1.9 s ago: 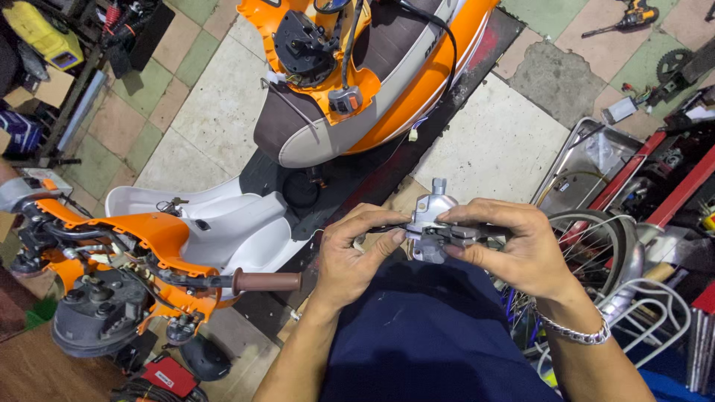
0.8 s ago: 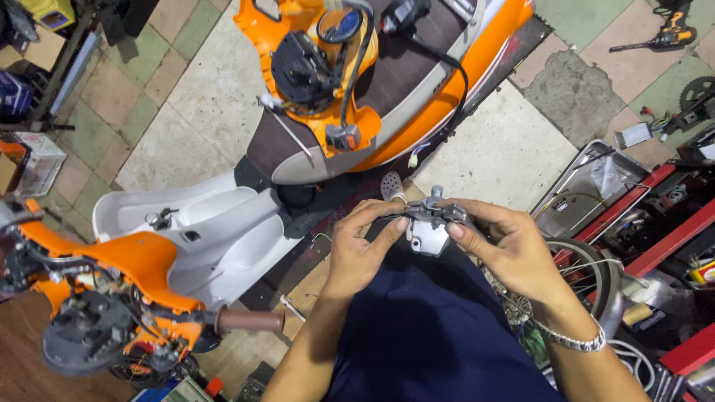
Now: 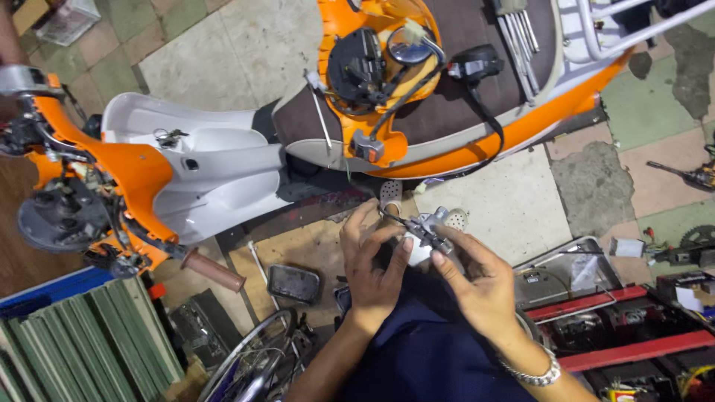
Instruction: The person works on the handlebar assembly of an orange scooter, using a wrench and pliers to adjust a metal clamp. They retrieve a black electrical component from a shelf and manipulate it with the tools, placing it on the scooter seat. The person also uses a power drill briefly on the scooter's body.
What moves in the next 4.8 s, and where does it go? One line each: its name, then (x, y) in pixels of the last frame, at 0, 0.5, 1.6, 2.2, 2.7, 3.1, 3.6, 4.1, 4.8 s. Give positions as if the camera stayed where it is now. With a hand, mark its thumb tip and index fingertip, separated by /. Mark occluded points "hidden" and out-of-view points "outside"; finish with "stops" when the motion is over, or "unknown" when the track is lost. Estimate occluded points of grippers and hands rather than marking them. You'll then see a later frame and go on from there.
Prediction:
silver brake master cylinder clamp: (422, 237) (501, 222) hidden hidden hidden outside outside (593, 366) (511, 319)
silver brake lever: (445, 246) (518, 242) hidden hidden hidden hidden outside (574, 334) (552, 289)
small combination wrench: hidden hidden hidden hidden hidden hidden outside outside (491, 398)
left hand: (413, 241)/(399, 227) (494, 236)/(496, 209) unknown
right hand: (436, 259)/(441, 230) (496, 250)/(513, 231) outside outside outside outside outside (586, 356)/(573, 350) (503, 304)/(506, 302)

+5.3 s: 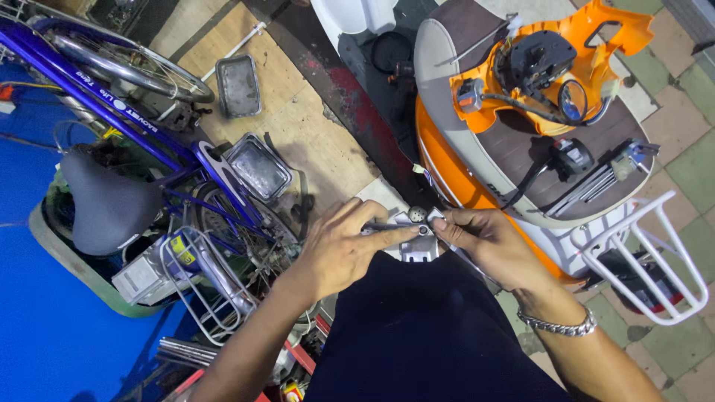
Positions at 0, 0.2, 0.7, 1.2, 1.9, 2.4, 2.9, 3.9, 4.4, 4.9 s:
silver brake master cylinder clamp: (419, 243) (414, 260) (358, 280) outside outside outside outside outside (403, 401) (445, 314)
silver brake lever: (461, 254) (438, 237) (370, 256) hidden hidden outside outside outside (421, 379) (449, 287)
small combination wrench: (394, 228) (383, 238) (308, 361) outside hidden hidden hidden hidden hidden hidden
red-handled pliers: hidden hidden hidden hidden hidden hidden hidden outside outside (387, 315)
left hand: (373, 247)/(419, 238) (362, 253)/(406, 247) (338, 355)/(325, 328) outside unknown
right hand: (435, 229)/(426, 236) (427, 237)/(421, 246) (355, 265)/(351, 260) outside outside outside outside outside (399, 380)/(401, 377) (437, 290)/(442, 295)

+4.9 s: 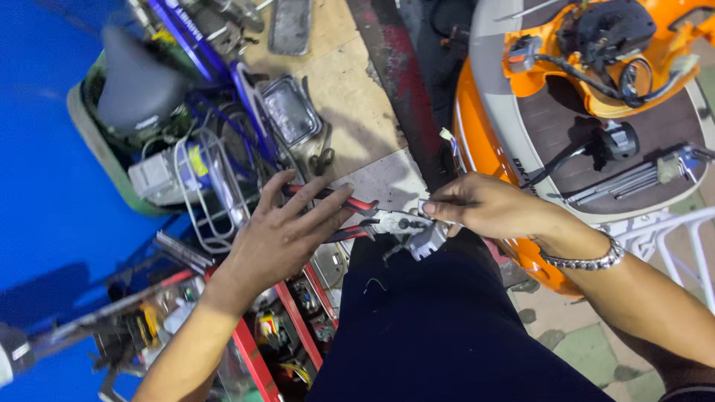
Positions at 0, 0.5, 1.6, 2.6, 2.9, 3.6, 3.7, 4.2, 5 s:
silver brake master cylinder clamp: (426, 238) (413, 120) (477, 97) (446, 29) outside outside outside outside outside
silver brake lever: (438, 212) (435, 116) (489, 109) (444, 62) (411, 7) (411, 4) (413, 8) (420, 7) (410, 10)
red-handled pliers: (366, 219) (367, 100) (427, 97) (403, 31) outside outside outside outside outside
left hand: (312, 235)/(346, 209) (332, 123)/(347, 87) (402, 97)/(414, 69) (378, 41)/(393, 16) outside outside outside outside outside
right hand: (424, 208)/(428, 222) (429, 112)/(434, 126) (485, 97)/(494, 101) (449, 46)/(463, 44) outside outside outside outside outside

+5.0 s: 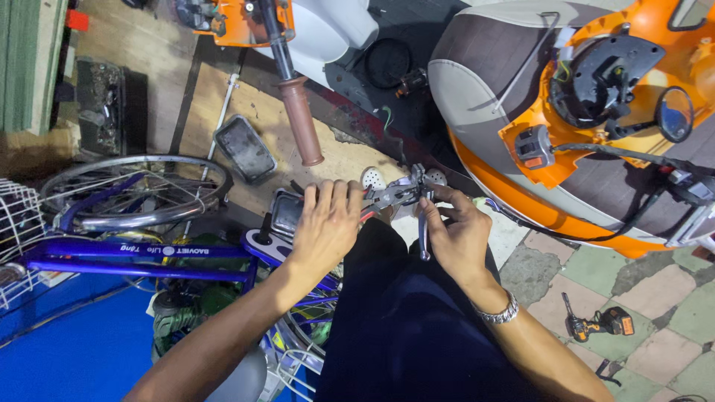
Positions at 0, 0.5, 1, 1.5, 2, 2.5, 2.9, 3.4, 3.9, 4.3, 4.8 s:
silver brake master cylinder clamp: (411, 188) (404, 189) (393, 172) (382, 163) (415, 201) (504, 211) (505, 213) (495, 220) (486, 241) (472, 214) (481, 191)
silver brake lever: (423, 228) (411, 225) (396, 199) (388, 188) (401, 236) (473, 250) (471, 250) (459, 255) (454, 273) (491, 197) (464, 217)
red-handled pliers: (371, 202) (366, 198) (355, 185) (347, 175) (364, 199) (442, 192) (443, 191) (435, 191) (432, 208) (417, 202) (420, 183)
gray and red cordless drill: (413, 82) (413, 82) (413, 82) (417, 93) (557, 278) (667, 331) (655, 325) (649, 332) (659, 341) (649, 322) (669, 294)
left hand: (355, 208)/(352, 179) (350, 198)/(348, 187) (349, 190)/(342, 174) (341, 186)/(336, 174) (351, 207)/(353, 188) (426, 191)/(438, 171) (431, 189)/(443, 168) (419, 188)/(433, 170) (402, 201)/(426, 186) (395, 198)/(414, 180) (396, 184)/(413, 165)
right hand: (423, 200)/(430, 188) (412, 194)/(419, 191) (416, 143)/(427, 136) (413, 120)/(435, 101) (513, 290)/(516, 269) (594, 329)/(595, 302) (588, 326)/(581, 302) (602, 335)/(602, 305) (617, 353)/(612, 327) (587, 338)/(585, 320) (600, 316)/(593, 299)

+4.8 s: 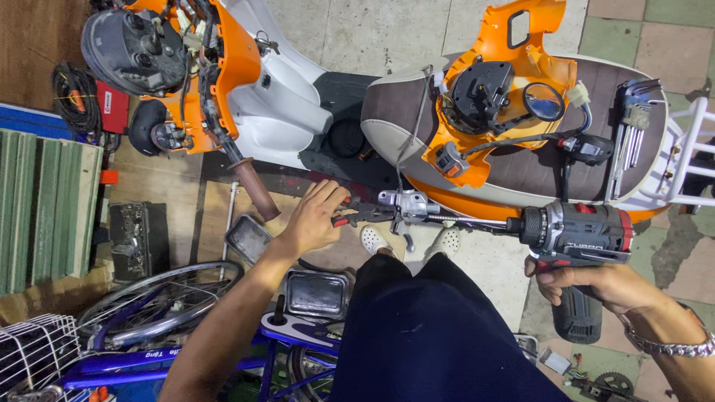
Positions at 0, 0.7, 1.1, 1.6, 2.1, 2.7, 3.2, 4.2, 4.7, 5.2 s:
silver brake master cylinder clamp: (409, 204) (429, 176) (430, 162) (449, 162) (562, 166) (649, 150) outside outside (711, 176) (712, 176)
silver brake lever: (403, 230) (422, 204) (423, 188) (452, 194) (561, 199) (672, 175) outside outside outside outside
red-handled pliers: (357, 212) (379, 183) (383, 171) (399, 177) (493, 180) (584, 172) (591, 170) hidden hidden hidden
gray and red cordless drill: (578, 238) (584, 222) (582, 218) (710, 179) (709, 165) outside stops
left hand: (340, 219)/(345, 199) (360, 189)/(367, 169) (365, 178)/(372, 157) (388, 185)/(397, 165) (480, 192)/(495, 165) (571, 185)/(588, 149) (614, 194)/(606, 179) outside outside outside
right hand: (544, 281)/(537, 269) (555, 257)/(543, 250) (544, 237)/(539, 227) (703, 199)/outside (709, 186)/outside (644, 186)/(693, 148) outside outside (697, 195)/(710, 154) (706, 199)/outside

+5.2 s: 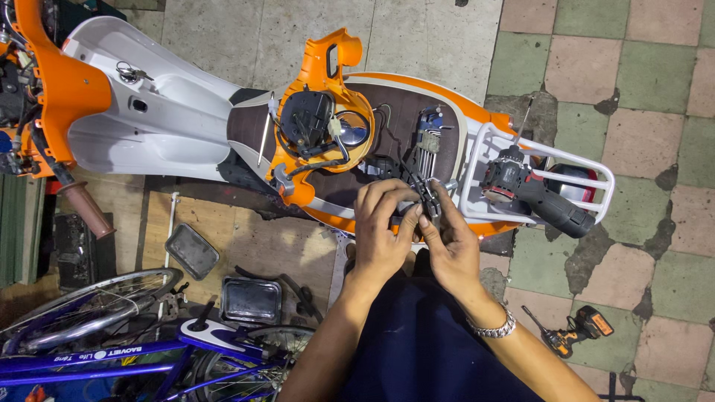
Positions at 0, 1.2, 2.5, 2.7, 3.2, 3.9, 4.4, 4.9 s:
silver brake master cylinder clamp: (416, 201) (432, 221) (409, 164) (415, 113) (390, 137) stops
silver brake lever: (432, 209) (456, 229) (470, 194) (436, 189) (433, 190) (432, 202) (403, 211) (375, 250)
black switch housing with cable: (380, 169) (380, 169) (380, 169) (380, 169) (380, 169) (361, 177) (333, 218) (327, 259)
left hand: (422, 205)/(414, 193) (423, 204)/(440, 200) (384, 153)/(391, 167) (389, 112)/(387, 133) (358, 143)/(361, 138) (377, 173)/(369, 187) (348, 238)/(336, 208) (351, 287)/(323, 235)
right hand: (421, 220)/(437, 185) (448, 219)/(442, 216) (442, 191)/(451, 201) (420, 195)/(430, 196) (424, 194)/(429, 190) (433, 188)/(419, 195) (404, 212)/(396, 211) (375, 269)/(376, 242)

